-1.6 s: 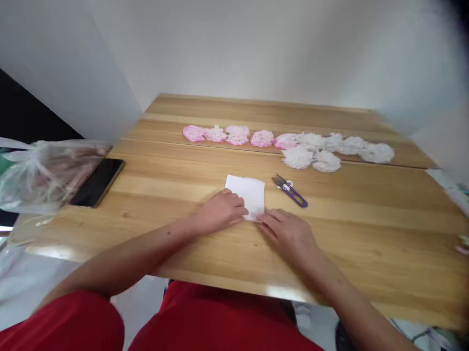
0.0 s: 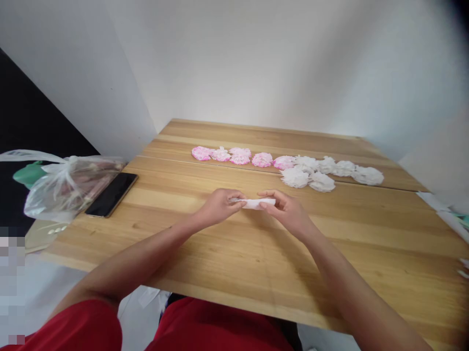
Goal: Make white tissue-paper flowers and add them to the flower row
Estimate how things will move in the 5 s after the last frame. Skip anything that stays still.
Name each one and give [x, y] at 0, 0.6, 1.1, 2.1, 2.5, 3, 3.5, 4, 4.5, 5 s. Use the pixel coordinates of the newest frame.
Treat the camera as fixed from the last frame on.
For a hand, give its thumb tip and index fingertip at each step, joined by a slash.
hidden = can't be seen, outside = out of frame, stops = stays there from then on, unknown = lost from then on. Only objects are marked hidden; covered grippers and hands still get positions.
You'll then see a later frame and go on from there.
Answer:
left hand: [245, 202]/[245, 204] [245, 200]/[244, 193] [240, 192]/[240, 182] [240, 197]/[244, 194] [241, 195]/[239, 178] [235, 192]/[243, 190] [239, 196]/[243, 191] [238, 195]/[242, 190] [238, 195]/[242, 192] [239, 194]/[242, 197]
right hand: [262, 203]/[258, 197] [267, 197]/[264, 204] [270, 198]/[268, 206] [272, 199]/[267, 196] [270, 198]/[279, 179] [274, 199]/[273, 197] [272, 199]/[269, 196] [272, 199]/[269, 194] [270, 199]/[267, 198] [271, 200]/[267, 203]

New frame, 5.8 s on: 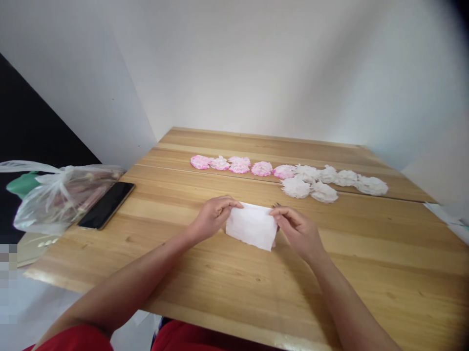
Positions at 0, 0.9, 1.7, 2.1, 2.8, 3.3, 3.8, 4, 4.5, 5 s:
right hand: [275, 214]/[269, 217] [272, 217]/[266, 210] [271, 217]/[265, 209] [273, 216]/[266, 208] [272, 216]/[265, 207] [274, 212]/[266, 209] [279, 215]/[269, 216] [272, 219]/[267, 213] [274, 217]/[269, 220] [275, 215]/[272, 219]

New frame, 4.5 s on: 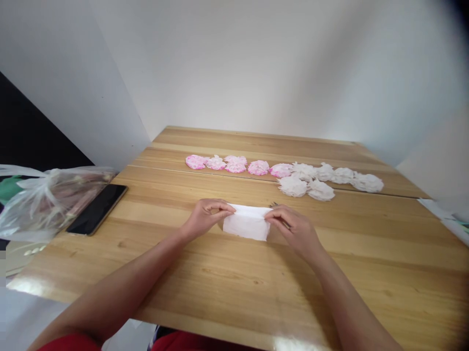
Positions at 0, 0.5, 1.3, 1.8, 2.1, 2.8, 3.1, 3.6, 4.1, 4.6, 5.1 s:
white tissue paper sheet: [247, 222] [248, 221] [250, 221] [252, 224] [254, 224] [254, 226] [252, 226] [248, 225] [248, 231] [246, 233] [246, 225]
left hand: [235, 212]/[234, 214] [235, 213]/[236, 215] [233, 212]/[232, 214] [233, 212]/[232, 213] [233, 214]/[231, 215] [233, 214]/[232, 216] [233, 213]/[236, 205] [229, 209]/[233, 210] [242, 221]/[241, 212] [240, 220]/[241, 217] [238, 214]/[240, 216]
right hand: [271, 218]/[267, 221] [273, 216]/[269, 220] [273, 216]/[271, 220] [272, 217]/[269, 218] [274, 215]/[265, 209] [273, 216]/[264, 214] [272, 217]/[264, 215] [270, 219]/[262, 218] [264, 222]/[257, 220] [263, 223]/[255, 221] [271, 216]/[264, 202]

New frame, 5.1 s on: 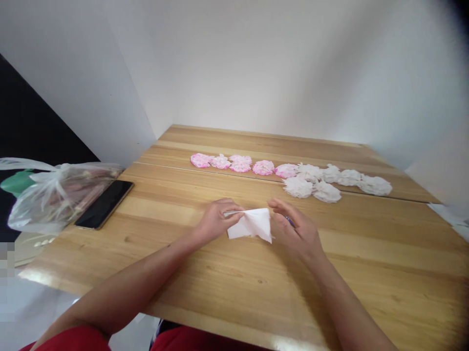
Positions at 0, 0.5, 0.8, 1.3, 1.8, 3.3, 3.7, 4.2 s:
white tissue paper sheet: [251, 224] [252, 219] [252, 217] [251, 221] [251, 226] [252, 223] [251, 230] [248, 234]
left hand: [243, 213]/[246, 215] [243, 211]/[245, 214] [243, 212]/[245, 214] [243, 214]/[244, 215] [245, 218]/[250, 219] [246, 215]/[241, 222] [245, 215]/[243, 220] [250, 221]/[247, 226]
right hand: [277, 216]/[270, 201] [262, 221]/[264, 226] [268, 217]/[270, 212] [269, 218]/[266, 209] [269, 219]/[261, 211] [263, 218]/[259, 210] [258, 223]/[253, 215] [255, 226]/[248, 219]

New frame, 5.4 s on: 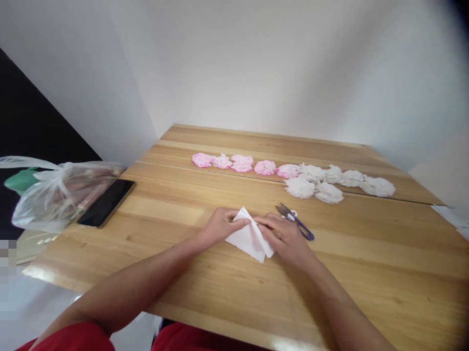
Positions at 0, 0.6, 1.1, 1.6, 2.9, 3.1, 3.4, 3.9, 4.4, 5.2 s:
white tissue paper sheet: [250, 236] [251, 235] [253, 237] [255, 243] [254, 224] [254, 223] [253, 221] [255, 224] [255, 225] [261, 225]
left hand: [250, 221]/[244, 228] [251, 221]/[246, 228] [245, 210]/[246, 207] [253, 223]/[252, 225] [250, 214]/[252, 216] [250, 214]/[253, 214] [251, 214]/[255, 208] [250, 217]/[249, 214] [251, 218]/[250, 214] [252, 223]/[255, 224]
right hand: [261, 226]/[249, 222] [260, 225]/[254, 223] [265, 223]/[256, 221] [259, 227]/[253, 225] [271, 215]/[269, 223] [275, 215]/[274, 208] [272, 217]/[276, 209] [273, 217]/[270, 213] [272, 217]/[267, 214] [269, 219]/[268, 205]

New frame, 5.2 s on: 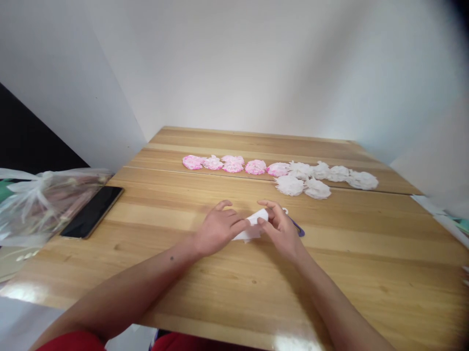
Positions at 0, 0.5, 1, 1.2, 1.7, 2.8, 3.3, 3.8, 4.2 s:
left hand: [243, 224]/[246, 224] [237, 215]/[242, 218] [240, 217]/[243, 218] [240, 217]/[243, 218] [241, 218]/[243, 218] [239, 219]/[243, 221] [242, 219]/[245, 212] [241, 215]/[245, 214] [237, 210]/[241, 208]
right hand: [259, 219]/[258, 204] [262, 216]/[265, 208] [262, 216]/[258, 206] [262, 216]/[260, 212] [262, 215]/[259, 213] [262, 216]/[257, 211] [260, 217]/[253, 215] [265, 215]/[261, 209] [258, 218]/[257, 211]

